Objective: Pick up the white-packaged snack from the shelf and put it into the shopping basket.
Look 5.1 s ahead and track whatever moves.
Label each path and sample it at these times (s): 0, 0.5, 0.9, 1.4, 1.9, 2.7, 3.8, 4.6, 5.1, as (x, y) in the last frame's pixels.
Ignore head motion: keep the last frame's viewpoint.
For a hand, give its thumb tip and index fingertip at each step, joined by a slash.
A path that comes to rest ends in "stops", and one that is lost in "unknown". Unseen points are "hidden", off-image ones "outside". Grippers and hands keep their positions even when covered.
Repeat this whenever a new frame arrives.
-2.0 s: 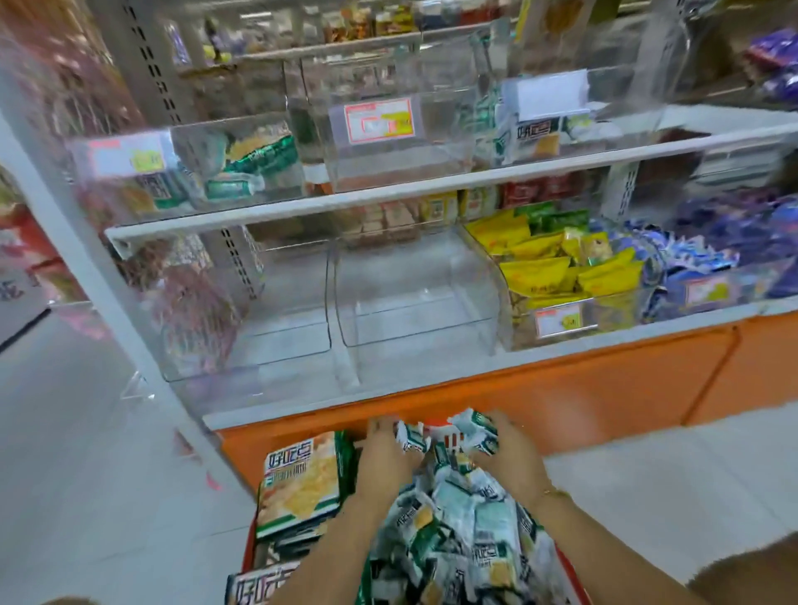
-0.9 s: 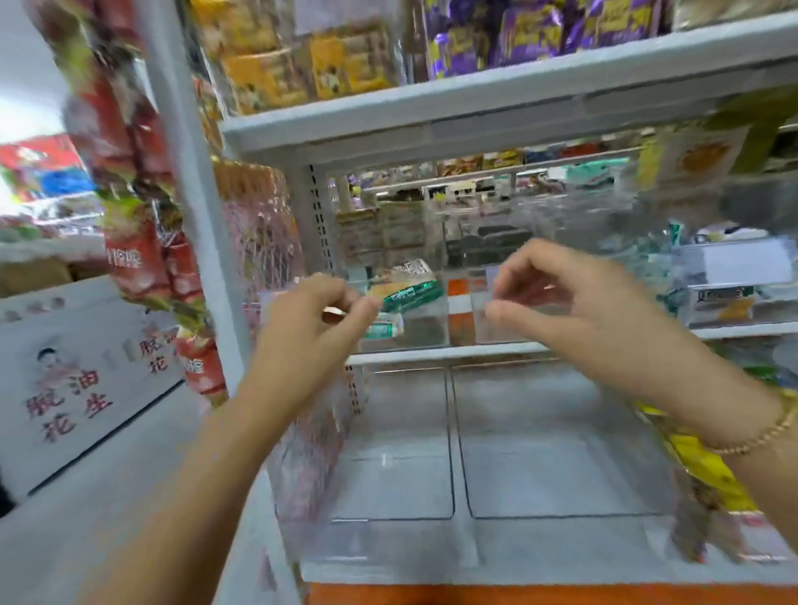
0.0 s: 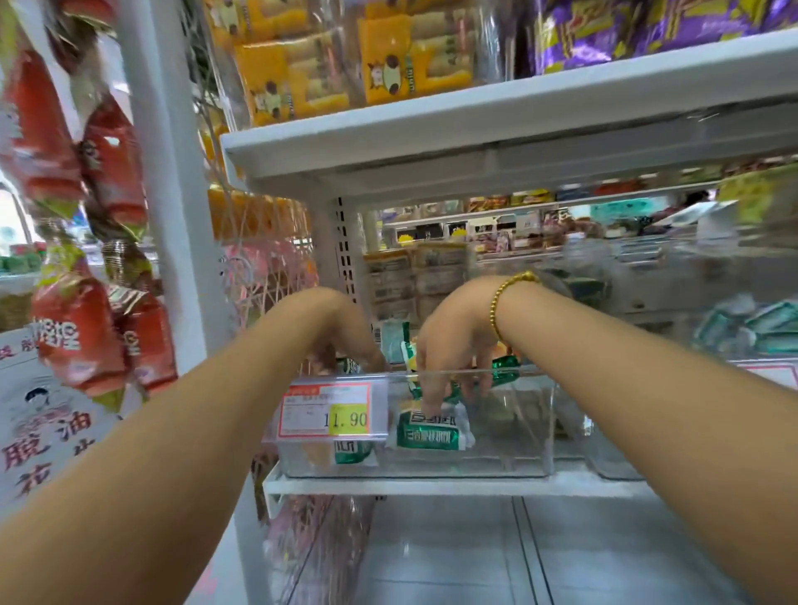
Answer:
small white-green snack packet: (431, 430) (440, 433) (450, 437) (434, 414) (419, 419) (636, 409) outside hidden hidden
small white-green snack packet: hidden hidden hidden (372, 365) (331, 302) outside outside hidden hidden
small white-green snack packet: (347, 452) (347, 452) (347, 452) (347, 452) (347, 452) (347, 452) (347, 452) (347, 452) (356, 414)
left hand: (383, 382)/(361, 371) (398, 398)/(365, 389) (406, 372)/(380, 372) (390, 358)/(373, 362) (341, 295)/(308, 275) (512, 580)/(487, 591) outside (350, 354)/(320, 380) (290, 391)/(320, 372)
right hand: (429, 409)/(436, 398) (438, 415)/(459, 408) (438, 423)/(444, 404) (434, 409)/(410, 384) (419, 416)/(371, 374) (592, 458)/(582, 321) outside (421, 344)/(446, 370) unknown

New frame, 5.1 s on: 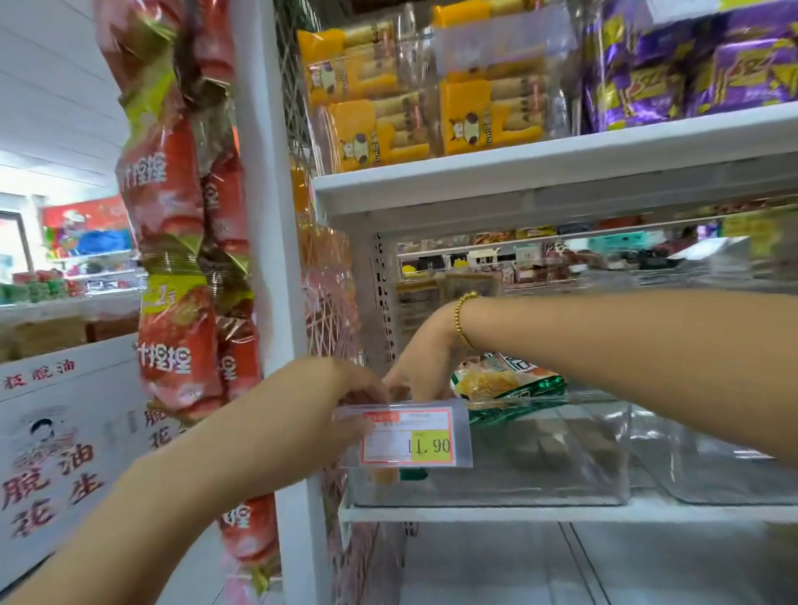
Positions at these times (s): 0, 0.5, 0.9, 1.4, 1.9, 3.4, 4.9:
small white-green snack packet: (421, 439) (422, 413) (422, 396) (434, 400) hidden outside hidden
pale green-white snack packet: (436, 369) (436, 369) (436, 369) (436, 369) (431, 369) outside hidden
left hand: (379, 415)/(402, 397) (390, 363)/(400, 392) (402, 405)/(430, 371) (410, 412)/(427, 381) (421, 418)/(406, 418) outside outside

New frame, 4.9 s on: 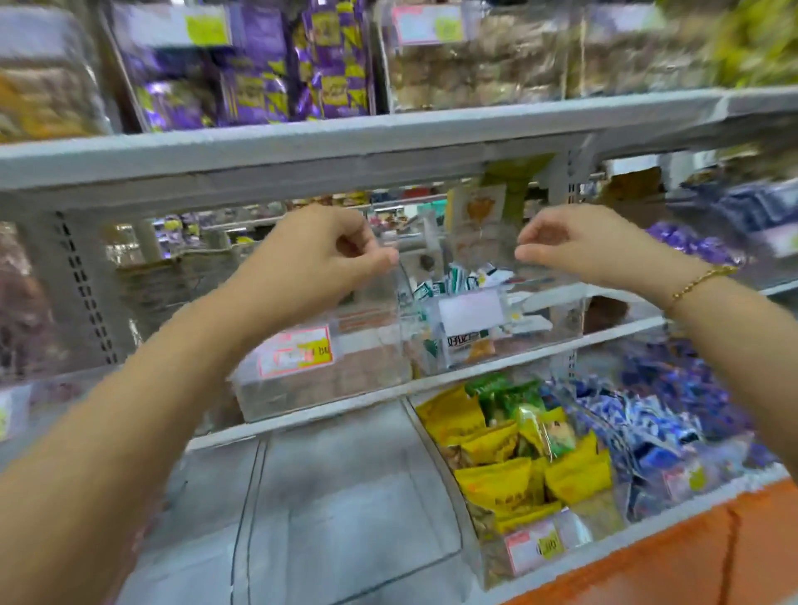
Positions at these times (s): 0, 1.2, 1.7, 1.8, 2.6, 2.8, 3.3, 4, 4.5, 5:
small white-green snack packet: hidden (482, 299) (487, 296) (490, 294) (507, 195) (529, 186) (534, 194) (526, 198) stops
small white-green snack packet: hidden hidden hidden hidden (436, 292) (436, 292) (436, 292) (458, 289) (472, 274) (474, 287)
left hand: (400, 252)/(370, 270) (416, 250)/(405, 265) (417, 252)/(402, 267) (417, 254)/(405, 267) (460, 248)/(451, 244) (469, 261)/(453, 259) (477, 278)/(465, 277) (440, 290)/(426, 286) (491, 265)/(464, 262) (496, 286)/(467, 281)
right hand: (512, 250)/(515, 251) (456, 296)/(473, 275) (455, 301)/(470, 277) (460, 301)/(470, 279) (502, 205)/(517, 185) (522, 195)/(538, 179) (526, 202)/(542, 189) stops

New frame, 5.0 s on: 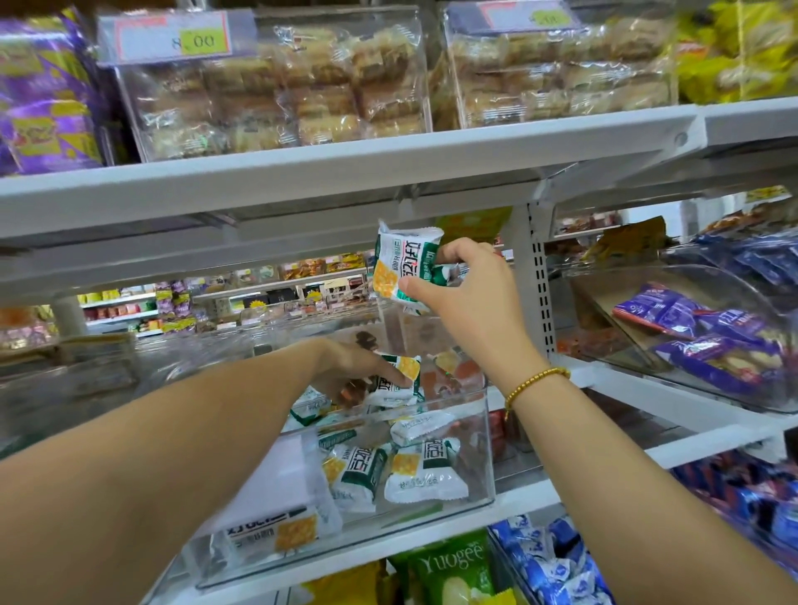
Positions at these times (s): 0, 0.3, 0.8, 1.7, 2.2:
small white-green snack packet: (408, 264) (407, 264) (365, 227) outside hidden
small white-green snack packet: (395, 382) (390, 379) (351, 324) hidden hidden
left hand: (411, 386)/(389, 373) (409, 392)/(392, 378) (368, 349)/(362, 343) unknown
right hand: (400, 273)/(425, 256) (400, 275)/(425, 255) (355, 241)/(390, 217) unknown

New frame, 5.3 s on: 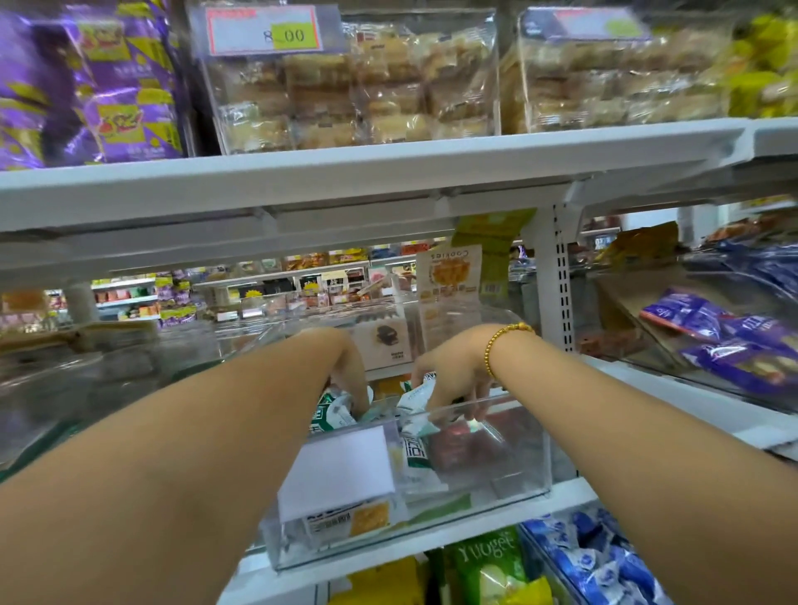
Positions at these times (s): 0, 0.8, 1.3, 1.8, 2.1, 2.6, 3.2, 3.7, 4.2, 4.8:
small white-green snack packet: (333, 410) (347, 365) (237, 300) outside hidden outside hidden hidden hidden hidden
pale green-white snack packet: (419, 407) (442, 416) (360, 280) hidden outside outside hidden hidden hidden hidden
left hand: (358, 415)/(342, 401) (356, 353)/(363, 346) (203, 291)/(254, 291) outside unknown
right hand: (442, 422)/(423, 390) (453, 446)/(407, 403) (350, 294)/(346, 270) unknown

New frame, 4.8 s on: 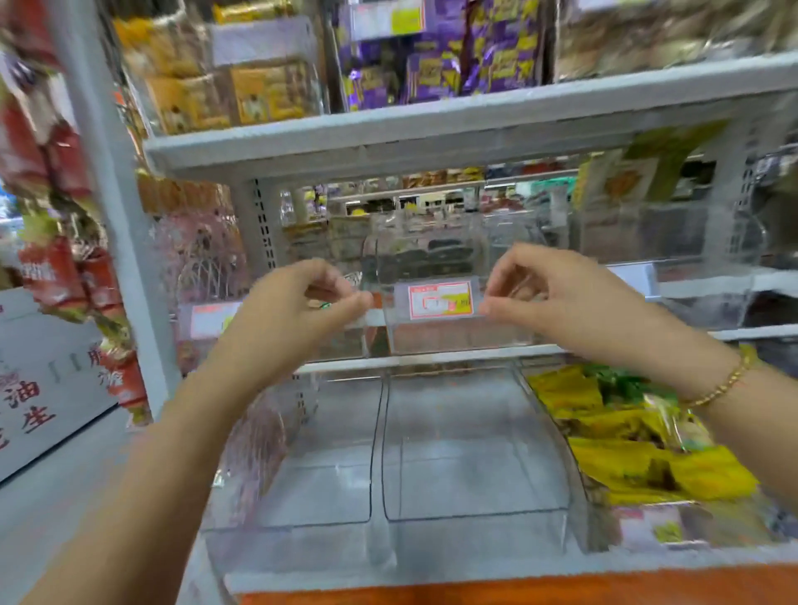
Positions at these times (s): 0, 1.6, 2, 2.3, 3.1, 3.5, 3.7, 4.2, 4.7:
bunch of white-green snack packets: hidden hidden hidden hidden (681, 190) (689, 187) (696, 181) (703, 179) (712, 176)
small white-green snack packet: hidden hidden hidden hidden (629, 270) (625, 273) (631, 283) (672, 276) (678, 268)
left hand: (371, 295)/(353, 306) (575, 222)/(569, 222) (583, 239)/(575, 238) (597, 250)/(591, 249) (605, 297)/(591, 289) (632, 293)/(600, 296) (651, 258)/(637, 276) (697, 277)/(668, 292) (701, 270)/(680, 280)

